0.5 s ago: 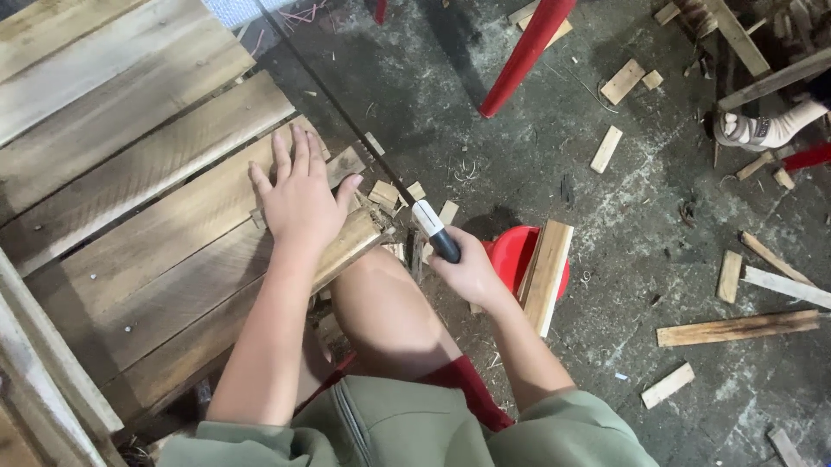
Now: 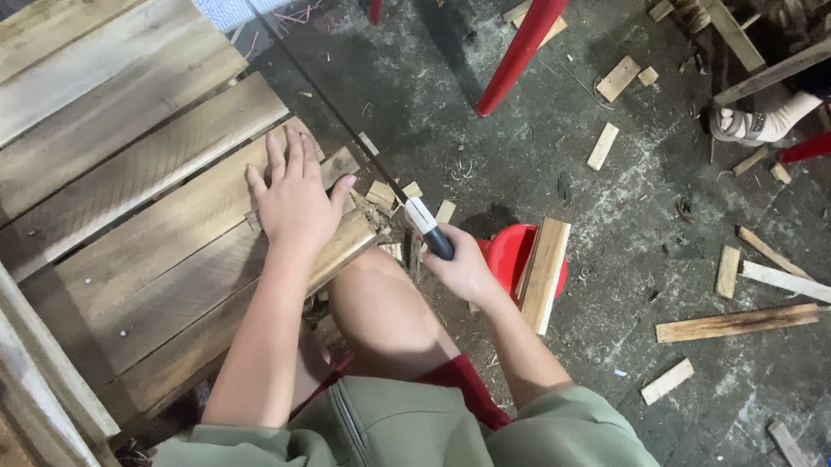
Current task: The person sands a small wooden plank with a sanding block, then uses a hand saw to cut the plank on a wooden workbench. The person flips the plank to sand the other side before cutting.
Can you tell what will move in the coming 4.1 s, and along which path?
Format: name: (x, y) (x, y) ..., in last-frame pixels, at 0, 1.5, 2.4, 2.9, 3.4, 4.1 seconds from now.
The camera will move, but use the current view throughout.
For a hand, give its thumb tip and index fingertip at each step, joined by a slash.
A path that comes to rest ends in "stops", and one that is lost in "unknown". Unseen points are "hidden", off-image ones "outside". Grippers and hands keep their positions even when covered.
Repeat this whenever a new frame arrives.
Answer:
hand saw with black and white handle: (400, 193) (404, 212) (381, 178) (398, 199) (400, 205) (373, 201)
left hand: (351, 176)/(306, 139) (355, 179)/(306, 141) (355, 177)/(307, 140) (355, 174)/(305, 138) (351, 184)/(303, 147) (295, 207)/(259, 173)
right hand: (422, 263)/(420, 249) (428, 280)/(421, 258) (410, 252)/(406, 228) (422, 270)/(418, 249) (421, 281)/(420, 268) (391, 261)/(402, 225)

